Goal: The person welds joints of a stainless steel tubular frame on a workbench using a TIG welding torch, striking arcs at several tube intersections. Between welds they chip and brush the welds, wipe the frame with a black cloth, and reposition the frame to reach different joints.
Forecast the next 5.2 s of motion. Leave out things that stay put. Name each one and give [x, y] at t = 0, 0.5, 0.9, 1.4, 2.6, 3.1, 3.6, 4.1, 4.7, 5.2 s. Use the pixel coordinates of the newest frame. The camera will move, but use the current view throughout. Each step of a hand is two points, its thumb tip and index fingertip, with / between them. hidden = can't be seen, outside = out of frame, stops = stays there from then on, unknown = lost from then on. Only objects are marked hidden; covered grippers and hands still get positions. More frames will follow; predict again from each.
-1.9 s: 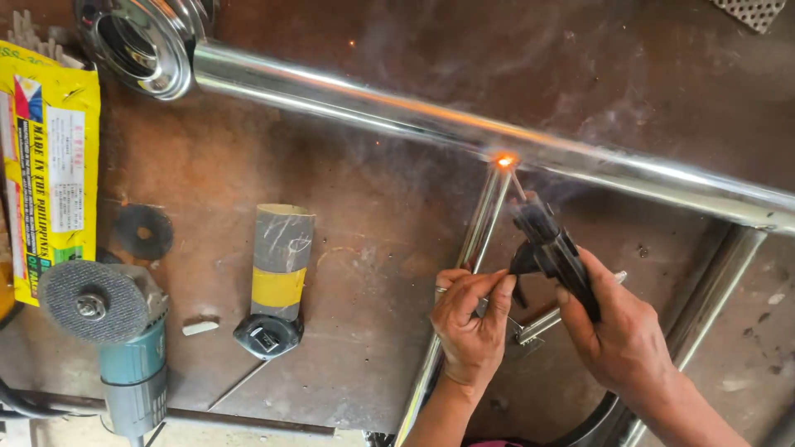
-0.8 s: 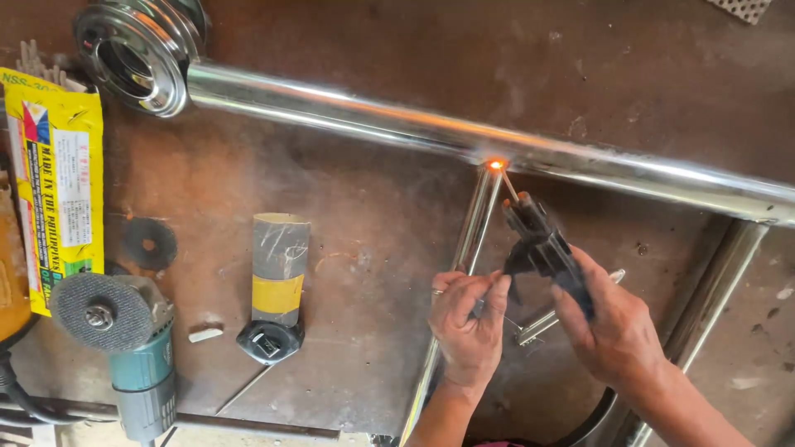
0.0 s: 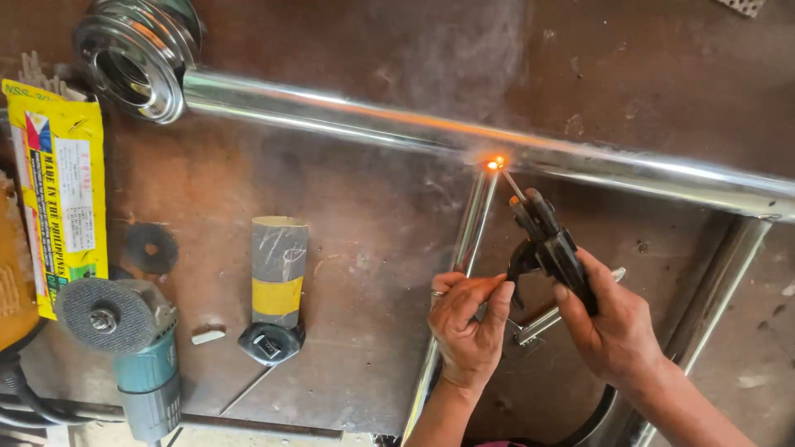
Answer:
black welding electrode holder: [553, 248] [551, 244] [554, 250] [549, 249] [547, 245] [543, 244] [548, 249] [541, 243] [587, 258] [511, 395]
left hand: [512, 285]/[507, 283] [506, 287]/[505, 283] [512, 283]/[508, 283] [512, 281]/[510, 279] [514, 279]/[513, 278] [513, 281]/[511, 280] [520, 282]/[518, 280] [516, 281]/[515, 279] [542, 310]/[531, 292] [478, 434]/[497, 382]
right hand: [562, 293]/[570, 246] [560, 291]/[568, 247] [562, 297]/[569, 253] [559, 291]/[565, 253] [556, 286]/[561, 250] [553, 287]/[554, 259] [554, 290]/[559, 256] [550, 284]/[553, 259] [584, 303]/[584, 276] outside

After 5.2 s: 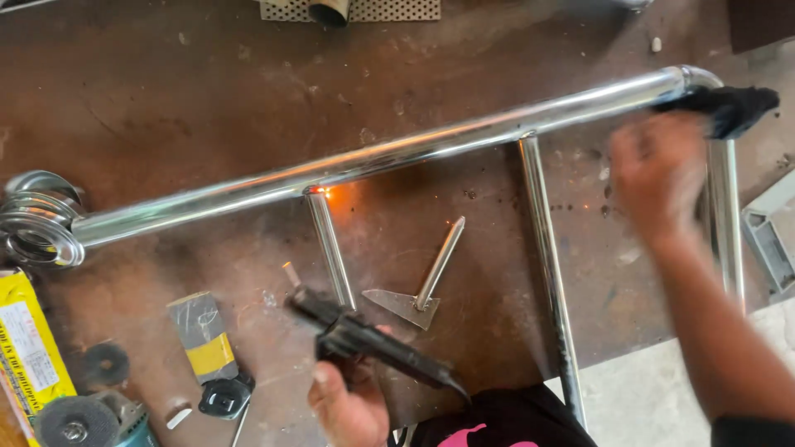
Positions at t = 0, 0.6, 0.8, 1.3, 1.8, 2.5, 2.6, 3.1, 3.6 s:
black welding electrode holder: [354, 340] [373, 418] [387, 445] outside outside outside outside outside outside
black cloth: [727, 109] [553, 87] [398, 152] [300, 179] [303, 185] stops
left hand: [321, 375]/[351, 338] outside/[364, 419] outside/[373, 446] outside outside outside outside outside outside
right hand: [641, 133]/[657, 138] [603, 80]/[615, 52] [435, 154]/[425, 128] [340, 192]/[331, 168] [396, 275]/[388, 247] outside outside outside outside

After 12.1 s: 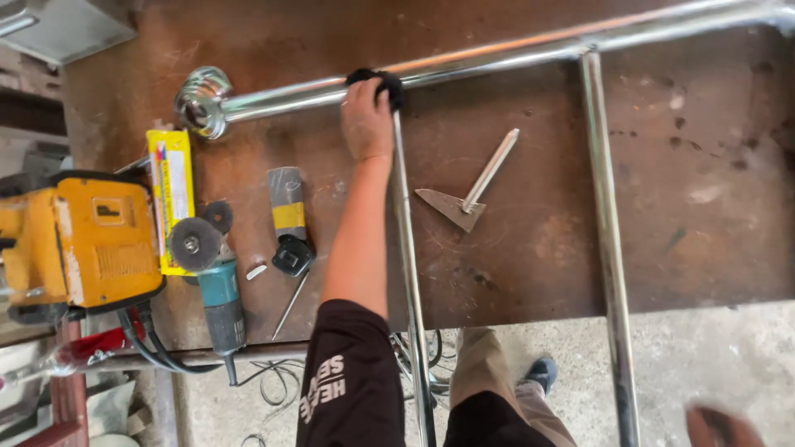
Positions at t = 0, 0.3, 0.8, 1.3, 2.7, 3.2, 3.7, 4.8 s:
black cloth: [376, 86] [383, 75] [381, 81] [370, 181] [363, 184] [364, 182] [366, 180] [381, 163]
steel chipping hammer: [477, 191] [477, 191] [486, 177] [407, 83] [407, 83] [404, 74] [616, 14] [654, 53]
left hand: [387, 94]/[382, 78] [400, 92]/[366, 82] [393, 108]/[380, 108] [392, 222]/[383, 225] [388, 220]/[380, 227] [389, 218]/[380, 224] [391, 217]/[383, 224] [403, 203]/[391, 212]
right hand: [678, 382]/[691, 375] [528, 201]/[518, 174] [522, 173]/[529, 170] [458, 105]/[475, 105] [446, 100]/[464, 95] [446, 94]/[462, 90] [635, 44]/[645, 68] [656, 92]/[671, 105]

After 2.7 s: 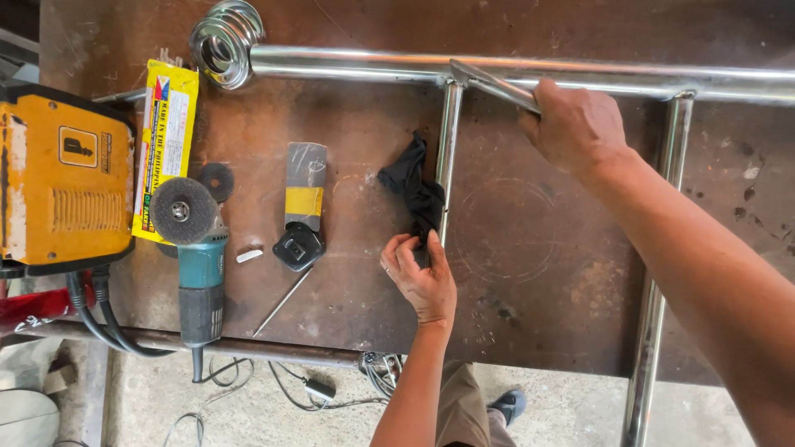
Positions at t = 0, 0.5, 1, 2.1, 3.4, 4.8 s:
black cloth: [414, 189] [413, 186] [414, 185] [423, 171] [414, 174] [415, 181]
steel chipping hammer: [487, 83] [486, 72] [746, 64] [751, 120] [509, 133] [486, 128]
left hand: [435, 236]/[422, 242] [436, 234]/[423, 238] [437, 233]/[426, 238] [449, 218]/[433, 225] [438, 217]/[415, 212] [443, 221]/[420, 215]
right hand: [524, 113]/[547, 112] [526, 106]/[546, 106] [749, 101]/[754, 131] [750, 158]/[762, 175] [529, 119]/[560, 116] [520, 109]/[560, 102]

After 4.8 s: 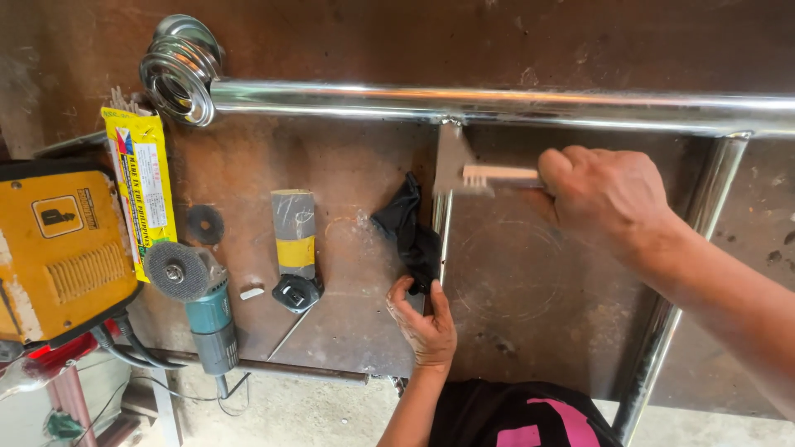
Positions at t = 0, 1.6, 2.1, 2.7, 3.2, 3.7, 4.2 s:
black welding electrode holder: hidden hidden outside outside outside [712, 267] [489, 188]
steel chipping hammer: [487, 176] [499, 144] [526, 220] [526, 220] [526, 220] [497, 233] [489, 218]
left hand: [436, 283]/[413, 275] [438, 280]/[413, 273] [426, 280]/[408, 277] [373, 264]/[357, 264] [444, 272]/[436, 269] [484, 239]/[471, 225] [463, 218]/[463, 207]
right hand: [525, 176]/[572, 174] [535, 164]/[581, 160] outside outside unknown

